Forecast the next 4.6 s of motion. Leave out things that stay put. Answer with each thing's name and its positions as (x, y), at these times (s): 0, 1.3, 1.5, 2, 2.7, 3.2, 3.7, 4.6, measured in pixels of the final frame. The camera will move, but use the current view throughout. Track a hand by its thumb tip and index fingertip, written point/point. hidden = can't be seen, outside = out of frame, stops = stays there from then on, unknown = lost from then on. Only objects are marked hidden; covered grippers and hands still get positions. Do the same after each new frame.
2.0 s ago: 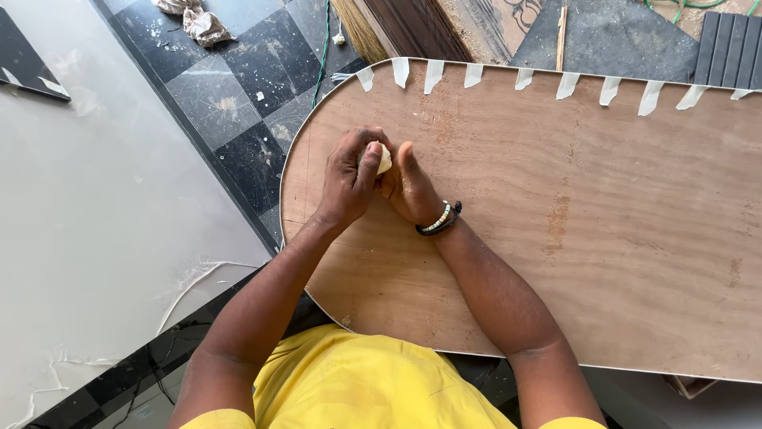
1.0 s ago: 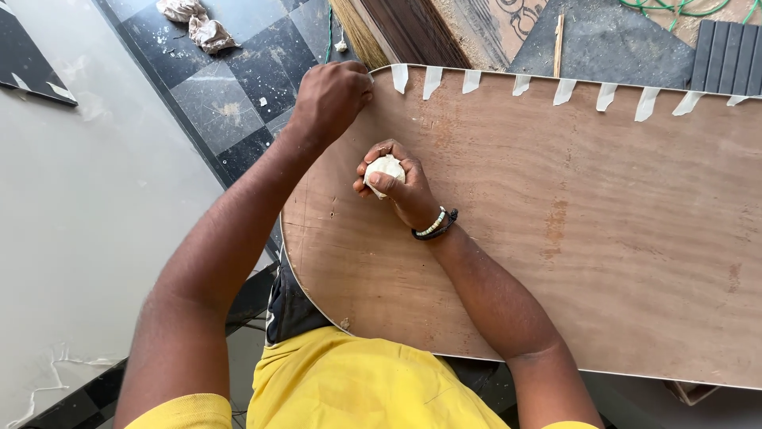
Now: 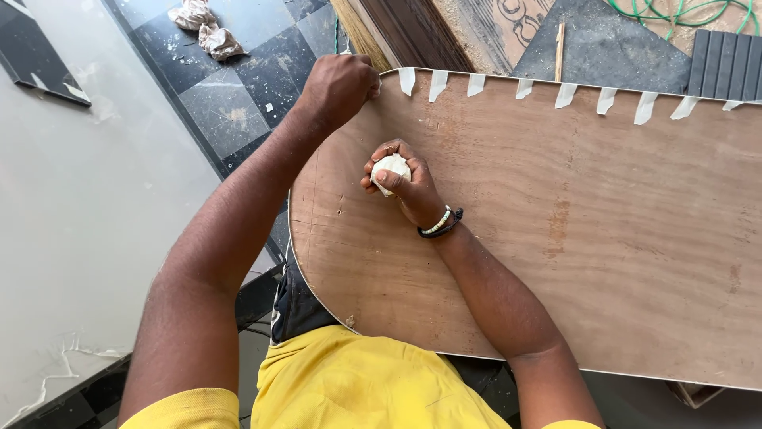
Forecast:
strip of masking tape: (376, 87) hidden hidden (368, 69) hidden hidden hidden (359, 66)
left hand: (372, 84)/(368, 89) (376, 93)/(371, 93) (380, 86)/(371, 79) (345, 45)/(354, 59) (373, 68)/(362, 89) (367, 94)/(360, 96) (371, 82)/(357, 86) (346, 32)/(349, 45)

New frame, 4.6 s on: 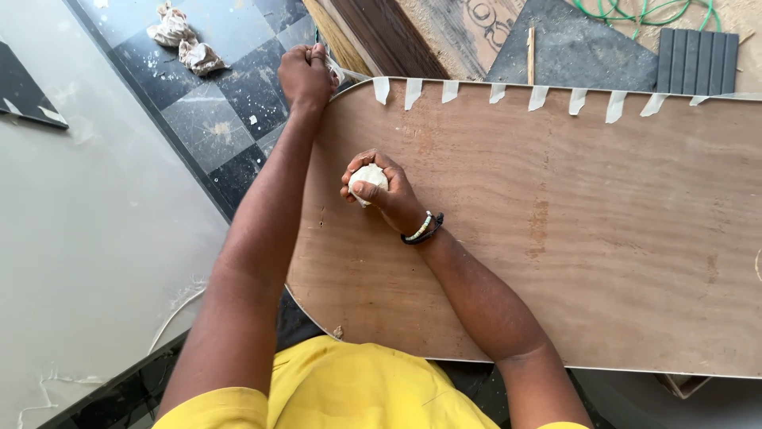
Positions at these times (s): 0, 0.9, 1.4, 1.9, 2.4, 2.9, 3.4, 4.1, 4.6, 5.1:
crumpled ball of masking tape: (368, 184) (369, 181) (366, 182) (370, 183) (368, 182) (370, 180) (372, 186) (373, 188) (375, 186) (398, 175)
strip of masking tape: (381, 89) (381, 89) (373, 70) (376, 59) (369, 64) (367, 65) (365, 67) (324, 42) (333, 79) (375, 212)
left hand: (320, 41)/(324, 54) (393, 121)/(392, 82) (365, 48)/(362, 57) (389, 66)/(377, 67) (380, 72)/(355, 75) (369, 80)/(361, 74) (340, 45)/(339, 50) (300, 36)/(307, 35) (308, 63)/(318, 68) (364, 187)/(362, 179)
right hand: (356, 184)/(354, 170) (355, 182)/(355, 169) (353, 184)/(351, 170) (356, 185)/(354, 171) (355, 185)/(352, 170) (356, 185)/(352, 172) (357, 189)/(355, 175) (359, 193)/(356, 177) (361, 190)/(359, 173) (396, 173)/(383, 144)

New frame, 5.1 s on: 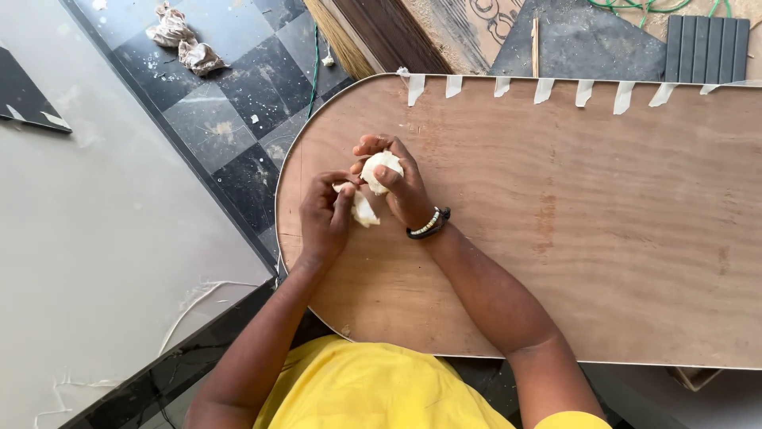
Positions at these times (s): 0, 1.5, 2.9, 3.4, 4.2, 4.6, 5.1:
crumpled ball of masking tape: (382, 170) (450, 128) (443, 132) (438, 133) (433, 135) stops
strip of masking tape: (416, 88) (414, 81) (415, 72) (410, 66) (404, 59) (385, 47) (385, 31)
left hand: (349, 185)/(348, 177) (409, 100)/(403, 100) (417, 59)/(406, 71) (387, 84)/(393, 84) (416, 76)/(400, 79) (390, 70)/(383, 70) (388, 26)/(381, 44)
right hand: (380, 168)/(366, 141) (491, 108)/(455, 111) (473, 111)/(448, 109) (467, 111)/(440, 111) (458, 113)/(433, 116) stops

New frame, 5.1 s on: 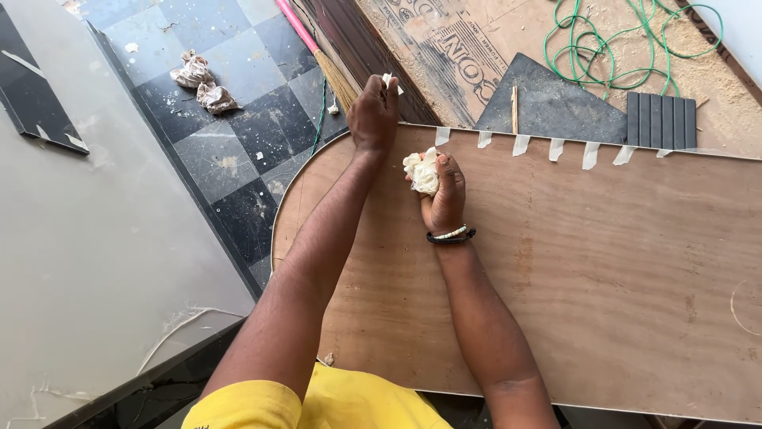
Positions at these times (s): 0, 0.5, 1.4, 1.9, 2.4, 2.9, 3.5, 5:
crumpled ball of masking tape: (423, 172) (424, 171) (413, 181) (414, 190) (414, 186) (428, 179) (406, 155) (389, 173)
strip of masking tape: (391, 82) (400, 119) (397, 162) (400, 169) hidden hidden hidden hidden
left hand: (394, 79)/(386, 92) (404, 118)/(391, 120) (412, 166)/(398, 142) (416, 178)/(401, 147) (416, 172)/(400, 156) (435, 207)/(435, 153) (420, 165)/(404, 131) (411, 170)/(407, 159)
right hand: (445, 159)/(425, 155) (447, 157)/(426, 154) (426, 164)/(417, 156) (423, 173)/(413, 163) (426, 168)/(420, 166) (446, 157)/(436, 148) (427, 166)/(414, 138) (421, 166)/(418, 162)

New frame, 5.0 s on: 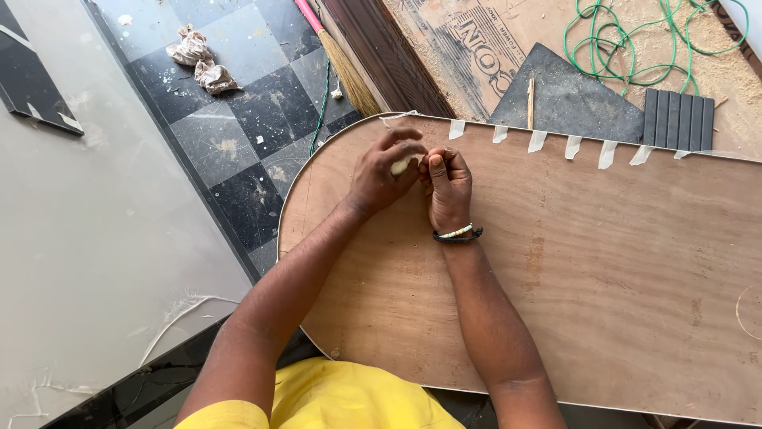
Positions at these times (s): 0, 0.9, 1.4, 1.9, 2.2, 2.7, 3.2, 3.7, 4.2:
crumpled ball of masking tape: (402, 164) (398, 160) (394, 158) (398, 160) (396, 164) (399, 164) (408, 159) (526, 145) (530, 139)
left hand: (424, 163)/(421, 152) (416, 151)/(411, 149) (409, 149)/(405, 149) (402, 160)/(409, 142) (410, 164)/(409, 142) (428, 169)/(411, 144) (397, 168)/(406, 126) (452, 138)/(452, 124) (454, 118)/(453, 122)
right hand: (434, 159)/(431, 155) (427, 162)/(421, 146) (425, 163)/(418, 148) (416, 169)/(417, 153) (417, 167)/(408, 155) (436, 164)/(433, 163) (391, 174)/(410, 149) (560, 128)/(531, 128) (568, 123)/(533, 125)

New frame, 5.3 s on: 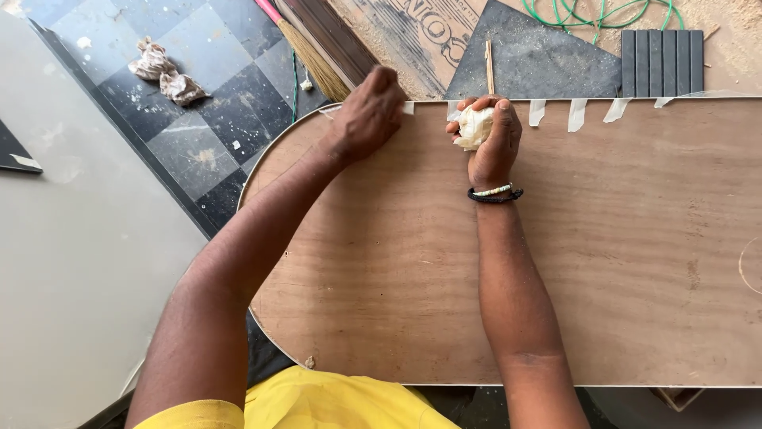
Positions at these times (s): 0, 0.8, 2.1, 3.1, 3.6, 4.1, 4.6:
crumpled ball of masking tape: (475, 126) (469, 127) (472, 128) (466, 129) (439, 130) (434, 133) (472, 116)
strip of masking tape: (407, 107) (402, 93) (398, 80) (404, 252) (411, 113) (413, 117) hidden
left hand: (397, 105)/(396, 101) (408, 95)/(390, 108) (391, 63)/(386, 74) (398, 240)/(394, 230) (407, 105)/(393, 97) (414, 115)/(406, 118) (431, 142)/(436, 132)
right hand: (508, 100)/(477, 108) (502, 101)/(471, 109) (504, 103)/(474, 107) (494, 110)/(472, 108) (453, 127)/(443, 101) (427, 138)/(425, 105) (483, 109)/(495, 103)

